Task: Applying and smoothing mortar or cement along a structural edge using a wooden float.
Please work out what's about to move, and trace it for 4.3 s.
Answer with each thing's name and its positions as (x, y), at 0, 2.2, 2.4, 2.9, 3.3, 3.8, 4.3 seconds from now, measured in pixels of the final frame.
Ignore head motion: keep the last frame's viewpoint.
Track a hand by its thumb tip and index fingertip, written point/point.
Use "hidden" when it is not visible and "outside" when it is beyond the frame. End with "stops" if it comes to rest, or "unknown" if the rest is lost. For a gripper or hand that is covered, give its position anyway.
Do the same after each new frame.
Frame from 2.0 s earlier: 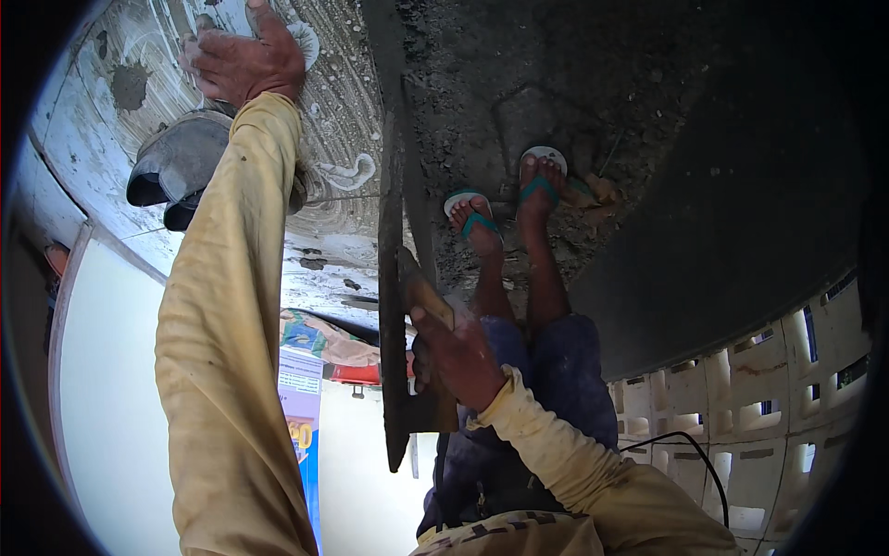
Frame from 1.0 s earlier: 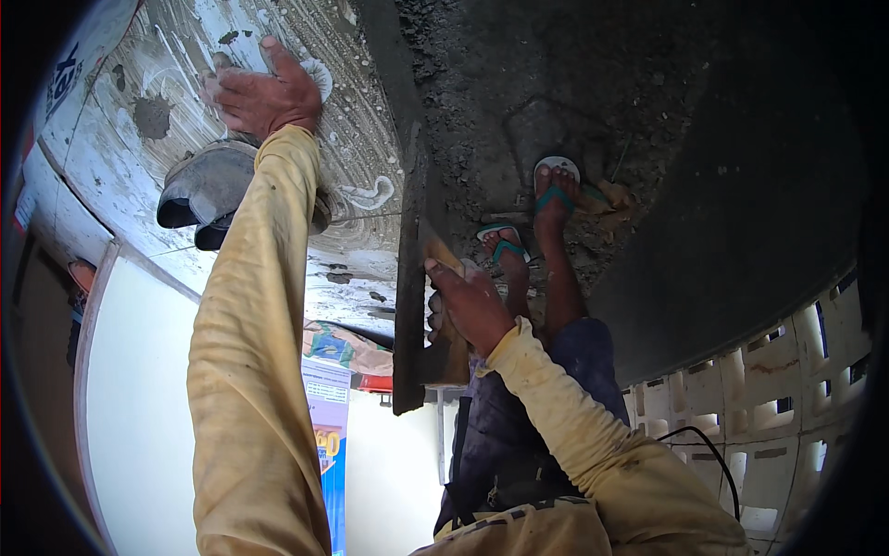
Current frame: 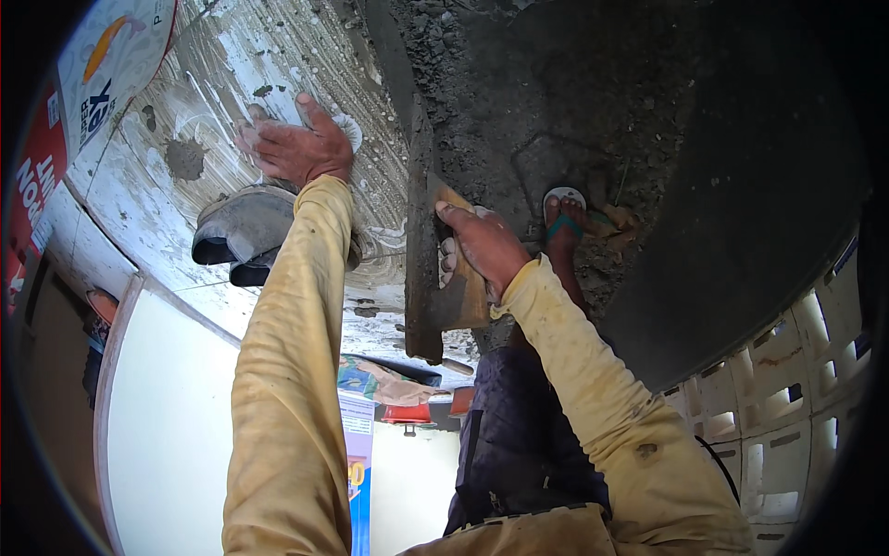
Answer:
wooden plastering float: (426, 236) (370, 136) (344, 50) outside (356, 22) (398, 168) (401, 88)
left hand: (307, 96)/(249, 115) outside outside outside outside outside outside
right hand: (439, 205)/(437, 226) (395, 95)/(396, 136) (370, 2)/(364, 46) outside outside/(390, 34) (414, 158)/(427, 190) (416, 74)/(436, 108)

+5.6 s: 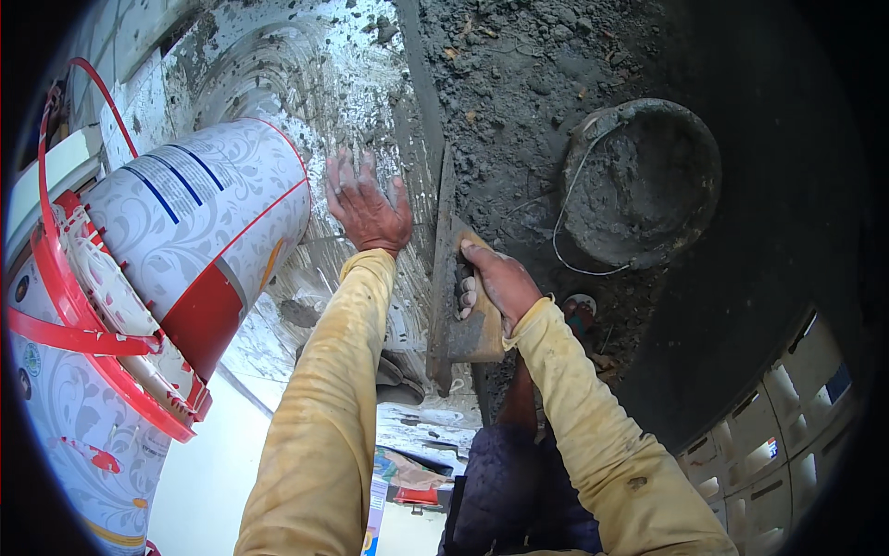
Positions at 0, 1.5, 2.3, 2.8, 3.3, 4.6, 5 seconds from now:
wooden plastering float: (447, 271) (421, 44) (446, 182) (405, 40) (439, 219) (452, 149) (448, 55)
left hand: (396, 178)/(368, 152) (398, 190)/(366, 164) (396, 193)/(363, 168) (339, 122)/(303, 103) (344, 44)/(311, 33) (345, 39)/(314, 25) (352, 41)/(318, 23)
right hand: (467, 237)/(455, 258) (445, 17)/(437, 53) (461, 173)/(465, 200) (419, 19)/(425, 58) (457, 204)/(463, 227) (474, 144)/(470, 160) (471, 43)/(468, 60)

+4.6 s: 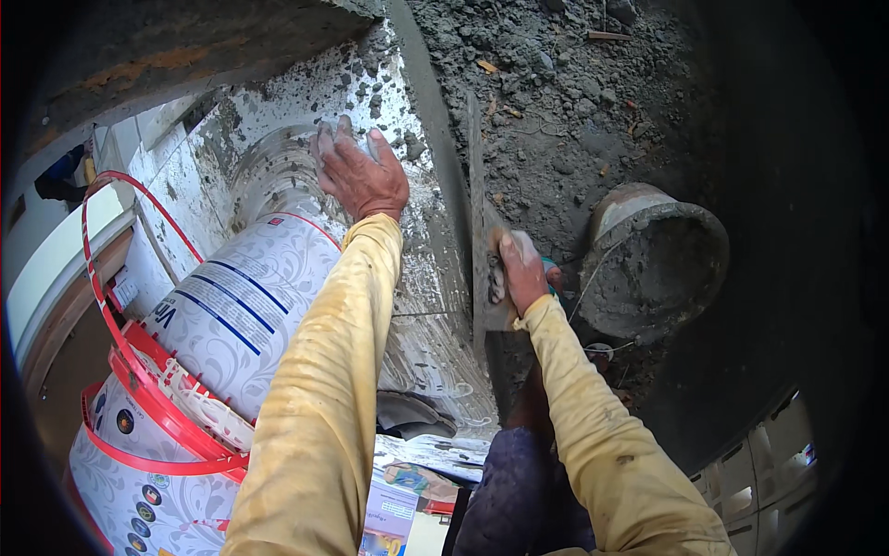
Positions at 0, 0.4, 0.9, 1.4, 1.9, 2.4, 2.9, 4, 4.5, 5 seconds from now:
wooden plastering float: (482, 236) (475, 134) (442, 110) (460, 223) (455, 192) (472, 196) (450, 144) (466, 217) (478, 322) (470, 247)
right hand: (502, 237)/(499, 243) (496, 125)/(494, 135) (460, 97)/(468, 113) (471, 222)/(484, 226) (471, 205)/(483, 212) (488, 189)/(490, 205) (453, 136)/(470, 148) (472, 201)/(489, 216) (491, 312)/(498, 321) (477, 233)/(496, 242)

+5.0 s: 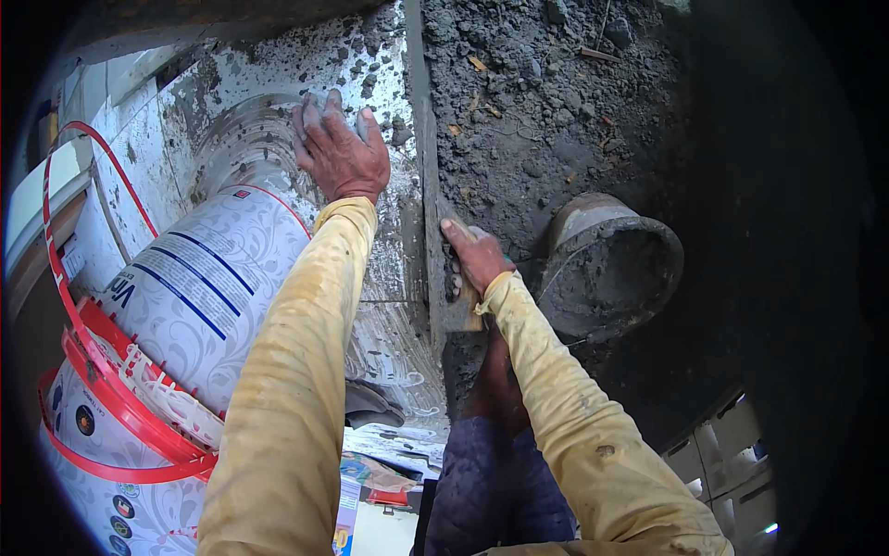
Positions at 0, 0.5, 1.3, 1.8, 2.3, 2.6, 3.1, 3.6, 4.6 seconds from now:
wooden plastering float: (436, 236) (433, 279) (441, 292) (466, 260) (457, 227) (457, 232) (446, 269) (438, 248) (448, 359)
right hand: (446, 223)/(460, 233) (449, 269)/(450, 296) (458, 275)/(457, 291) (493, 240)/(471, 254) (480, 207)/(463, 235) (484, 207)/(471, 230) (454, 247)/(457, 268) (450, 219)/(446, 248) (459, 331)/(455, 355)

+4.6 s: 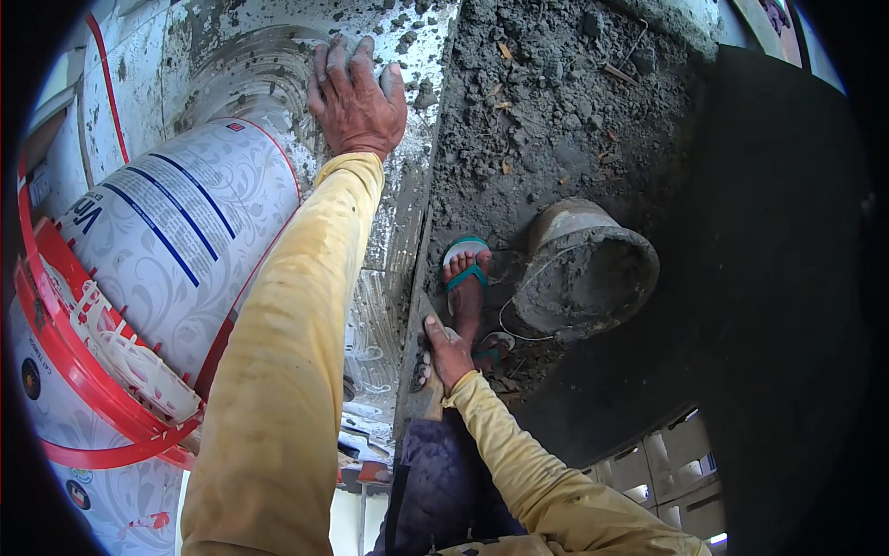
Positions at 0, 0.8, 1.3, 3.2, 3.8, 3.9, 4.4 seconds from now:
wooden plastering float: (414, 338) (455, 100) (443, 214) (419, 157) (310, 144) (274, 127) (273, 61)
left hand: (395, 69)/(369, 39) (395, 72)/(368, 40) (395, 72)/(370, 38) (354, 372)/(358, 349) (367, 384)/(371, 369) (366, 388)/(371, 373) (367, 409)/(376, 394)
right hand: (430, 310)/(420, 335) (472, 69)/(459, 97) (466, 196)/(458, 223) (438, 178)/(459, 186) (323, 141)/(357, 143) (271, 109)/(313, 115) (255, 70)/(303, 61)

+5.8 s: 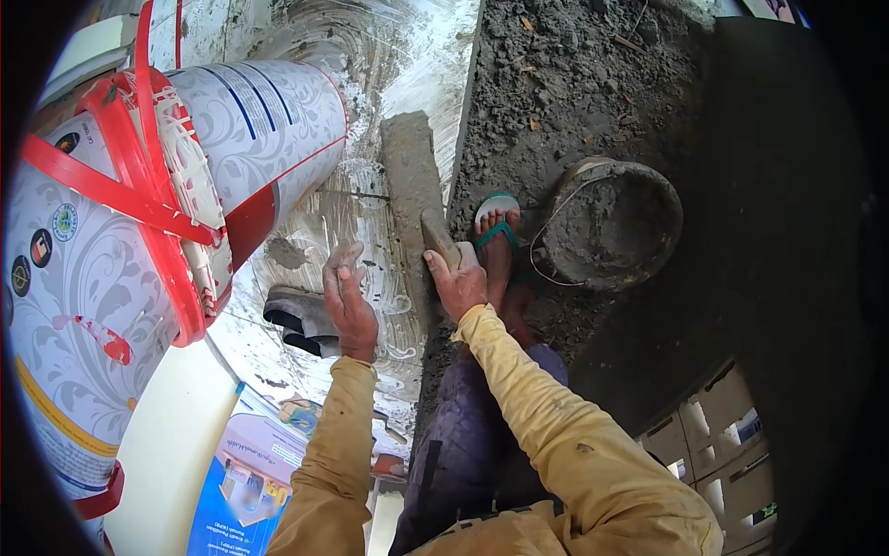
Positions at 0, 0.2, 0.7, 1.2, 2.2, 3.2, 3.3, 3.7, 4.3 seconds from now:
wooden plastering float: (418, 215) (412, 215) (509, 135) (479, 98) (476, 63) (457, 275) (464, 218) (459, 186) (458, 275)
left hand: (341, 269)/(346, 245) (344, 285)/(345, 261) (395, 154)/(379, 131) (426, 69)/(407, 39) stops
right hand: (433, 249)/(453, 244) (427, 244)/(448, 239) (534, 130)/(518, 142) (492, 86)/(486, 106) (491, 42)/(483, 68) (469, 262)/(457, 285) (483, 208)/(472, 229) (471, 168)/(464, 194) (469, 265)/(460, 289)

